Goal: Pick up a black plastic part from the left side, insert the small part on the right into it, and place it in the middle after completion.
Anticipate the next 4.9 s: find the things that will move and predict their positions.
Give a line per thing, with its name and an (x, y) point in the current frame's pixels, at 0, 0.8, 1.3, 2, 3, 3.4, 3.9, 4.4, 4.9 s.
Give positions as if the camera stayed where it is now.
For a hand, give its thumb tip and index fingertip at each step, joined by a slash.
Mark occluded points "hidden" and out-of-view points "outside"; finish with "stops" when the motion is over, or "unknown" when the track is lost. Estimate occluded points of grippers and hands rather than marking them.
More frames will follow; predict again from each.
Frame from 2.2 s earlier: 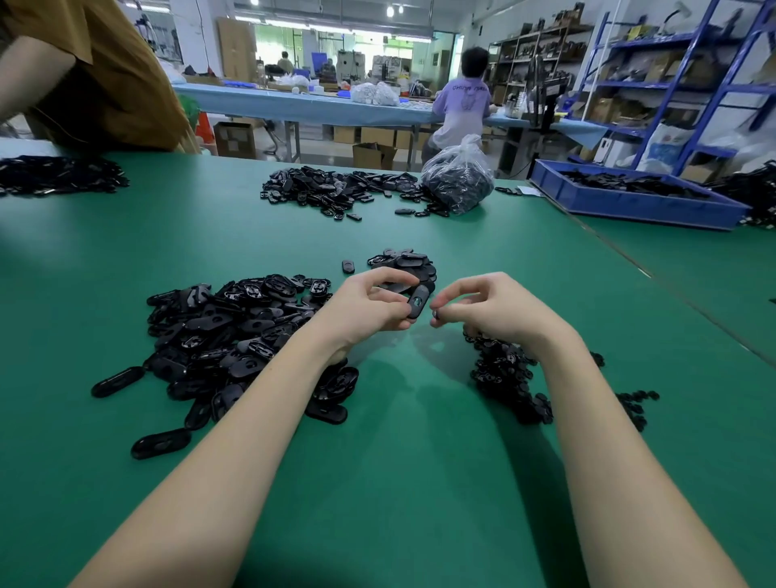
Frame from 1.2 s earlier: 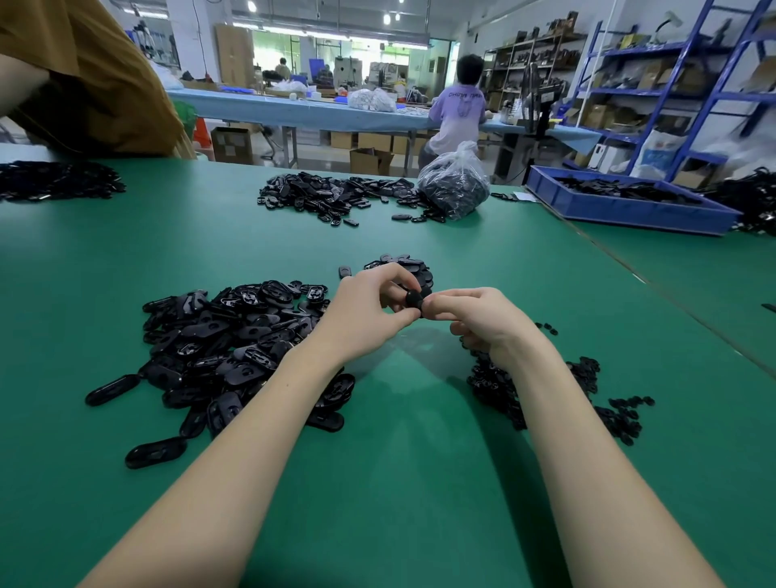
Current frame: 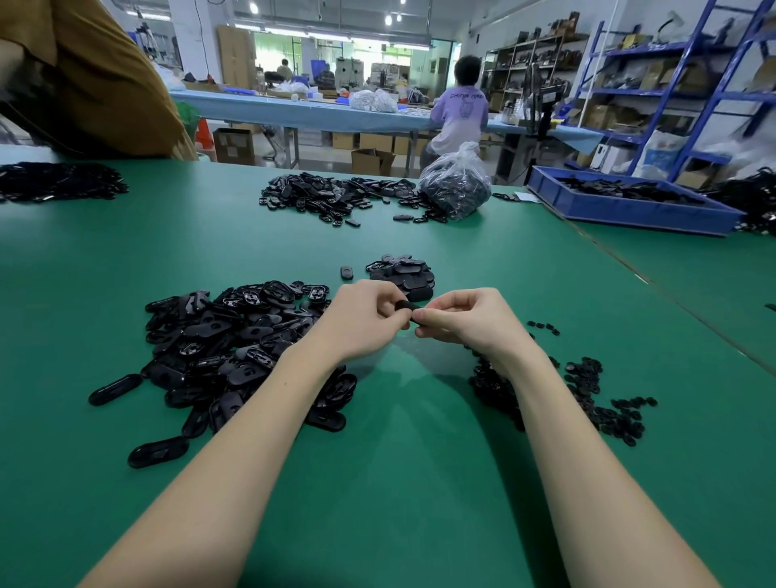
black oval plastic part: (405, 308) (401, 311) (408, 308) (404, 282) hidden hidden hidden hidden hidden
left hand: (409, 310)/(411, 312) (405, 318)/(406, 320) (409, 320)/(408, 319) (407, 287)/(404, 275) (424, 335)/(422, 334) (423, 343)/(414, 340) (422, 345)/(412, 338) (408, 341)/(396, 330) (420, 332)/(417, 310)
right hand: (412, 318)/(422, 318) (416, 322)/(418, 323) (421, 317)/(422, 317) (438, 310)/(438, 309) (447, 323)/(447, 301) (429, 312)/(431, 295) (389, 295)/(381, 297) (340, 301)/(345, 297) (422, 329)/(422, 316)

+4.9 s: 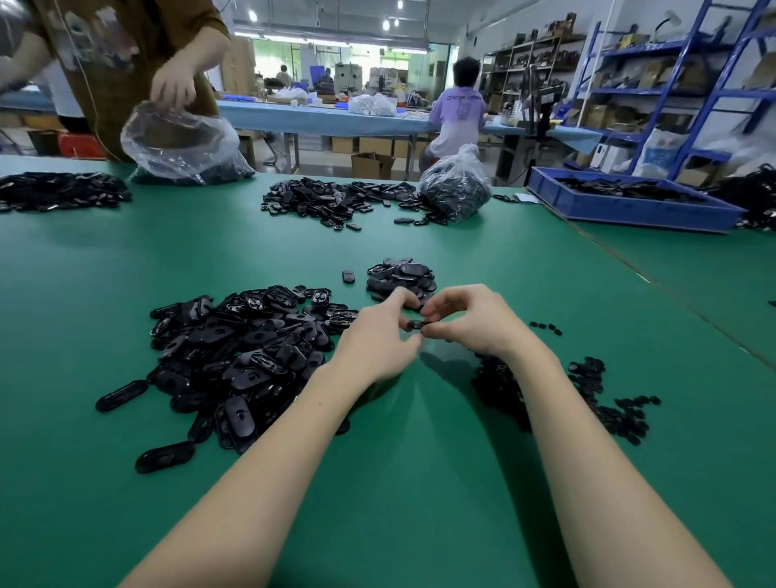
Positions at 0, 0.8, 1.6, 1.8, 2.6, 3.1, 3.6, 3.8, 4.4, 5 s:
left hand: (422, 334)/(419, 312) (405, 332)/(417, 319) (405, 328)/(419, 314) (403, 326)/(417, 313) (402, 323)/(409, 307) (402, 323)/(411, 312) (406, 328)/(412, 316) (403, 328)/(409, 317) (403, 333)/(408, 320) (403, 334)/(408, 324)
right hand: (424, 331)/(424, 319) (467, 346)/(469, 343) (439, 314)/(434, 317) (430, 309)/(423, 309) (417, 321)/(419, 318) (407, 322)/(417, 315) (410, 314)/(415, 319) (413, 321)/(416, 321) (410, 329)/(415, 328) (410, 331)/(418, 330)

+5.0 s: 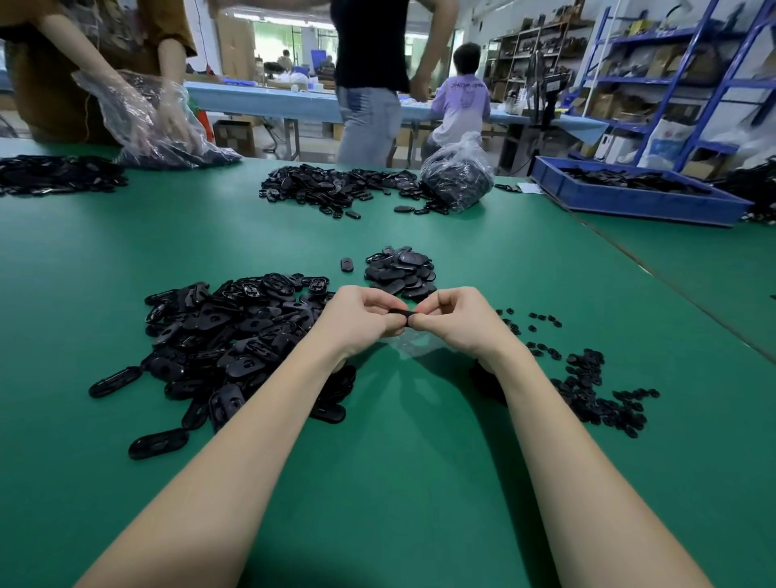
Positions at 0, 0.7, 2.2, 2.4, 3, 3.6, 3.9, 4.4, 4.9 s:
black oval plastic part: (403, 315) (397, 281) hidden hidden hidden hidden hidden hidden hidden
black oval plastic part: hidden hidden hidden hidden hidden (418, 310) (414, 311) (410, 304) (404, 292)
left hand: (401, 323)/(405, 313) (402, 283)/(406, 271) (334, 273)/(350, 260) (358, 269)/(369, 254) (323, 291)/(341, 277) (411, 298)/(423, 292) (403, 313)/(418, 296) (396, 314)/(406, 296) (397, 309)/(402, 277)
right hand: (408, 320)/(416, 319) (417, 307)/(417, 305) (400, 322)/(403, 327) (401, 323)/(404, 327) (400, 323)/(403, 328) (456, 300)/(450, 305) (478, 313)/(467, 310) (449, 309)/(446, 313) (411, 302)/(410, 295)

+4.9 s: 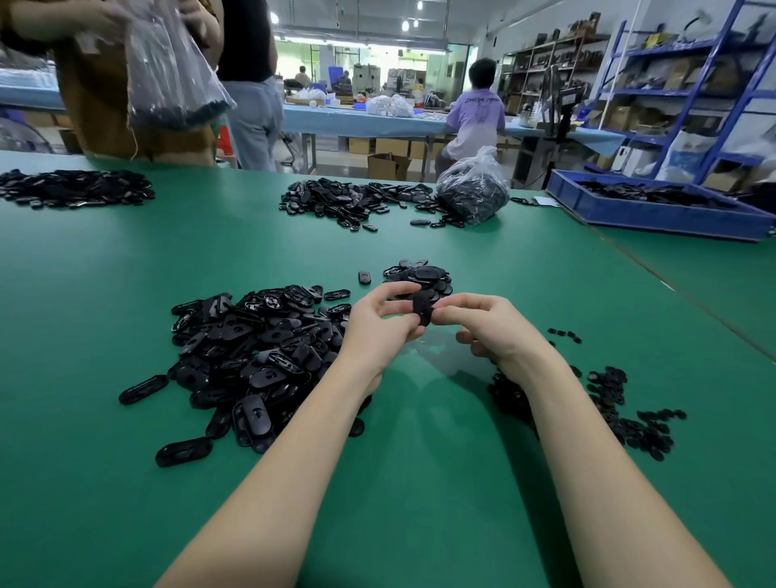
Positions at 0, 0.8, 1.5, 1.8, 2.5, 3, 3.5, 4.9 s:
black oval plastic part: (423, 307) (425, 309) (423, 312) (417, 309) (419, 317) (424, 320) (426, 289) hidden
left hand: (416, 323)/(421, 292) (414, 304)/(422, 295) (409, 305)/(420, 297) (420, 315)/(419, 305) (422, 326)/(418, 315) (420, 326)/(419, 312) (428, 288)/(425, 280) (323, 301)/(352, 295)
right hand: (430, 316)/(430, 310) (434, 319)/(434, 313) (427, 306)/(432, 313) (424, 307)/(431, 314) (429, 322)/(437, 323) (431, 317)/(436, 313) (451, 313)/(450, 320) (417, 339)/(419, 347)

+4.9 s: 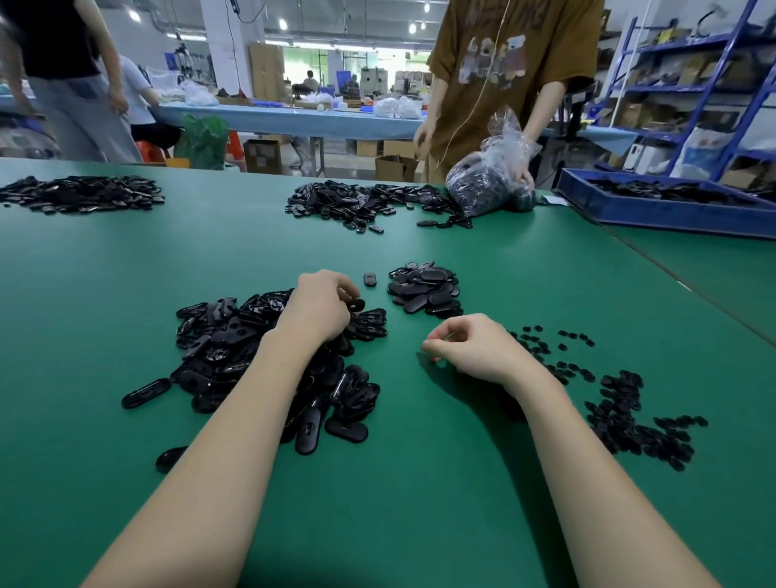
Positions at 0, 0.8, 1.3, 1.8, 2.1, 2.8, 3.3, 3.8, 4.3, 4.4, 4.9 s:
black oval plastic part: hidden (438, 335) (434, 332) (434, 325) (435, 327) (436, 326) (426, 319) (428, 322) (427, 314) (432, 313) (434, 282)
small black round insert: hidden (503, 330) (473, 326) (440, 323) hidden hidden hidden hidden hidden hidden hidden
left hand: (328, 303)/(357, 297) (430, 335)/(434, 328) (429, 332)/(429, 325) (425, 328)/(431, 320) (426, 323)/(436, 319) (422, 329)/(435, 321) (424, 334)/(432, 320) (428, 333)/(433, 322) (422, 324)/(428, 310) (423, 323)/(430, 310) (438, 285)/(432, 275)
right hand: (423, 341)/(426, 350) (510, 333)/(506, 335) (494, 336)/(490, 339) (443, 329)/(443, 328) (439, 325)/(440, 323) (435, 326)/(445, 319) (434, 326)/(439, 327) (436, 329)/(443, 330) (433, 318)/(443, 319) (442, 316)/(448, 312) (455, 318)/(452, 323)

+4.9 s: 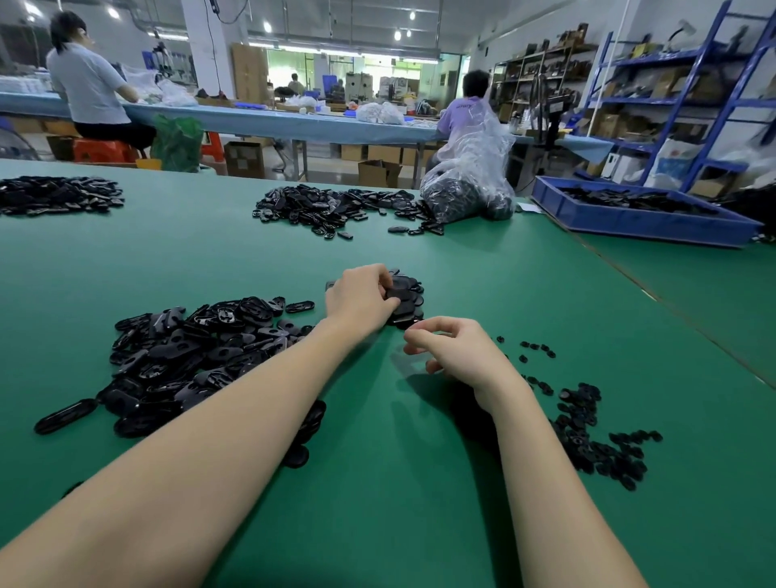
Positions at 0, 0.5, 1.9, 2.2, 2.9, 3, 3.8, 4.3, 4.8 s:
black oval plastic part: (299, 307) hidden (405, 331) (403, 339) (386, 331) (388, 332) (389, 330) (400, 317) (400, 316)
left hand: (397, 295)/(392, 284) (316, 290)/(322, 275) (396, 324)/(394, 324) (392, 347)/(390, 330) (389, 345)/(382, 319) (392, 343)/(383, 318) (381, 328)/(377, 305) (392, 336)/(394, 314) (386, 320)/(387, 310)
right hand: (409, 331)/(406, 336) (398, 338)/(397, 344) (406, 332)/(403, 336) (417, 346)/(409, 336) (458, 378)/(461, 368) (458, 381)/(462, 369) (404, 330)/(403, 328) (400, 321)/(404, 318) (410, 319)/(411, 317)

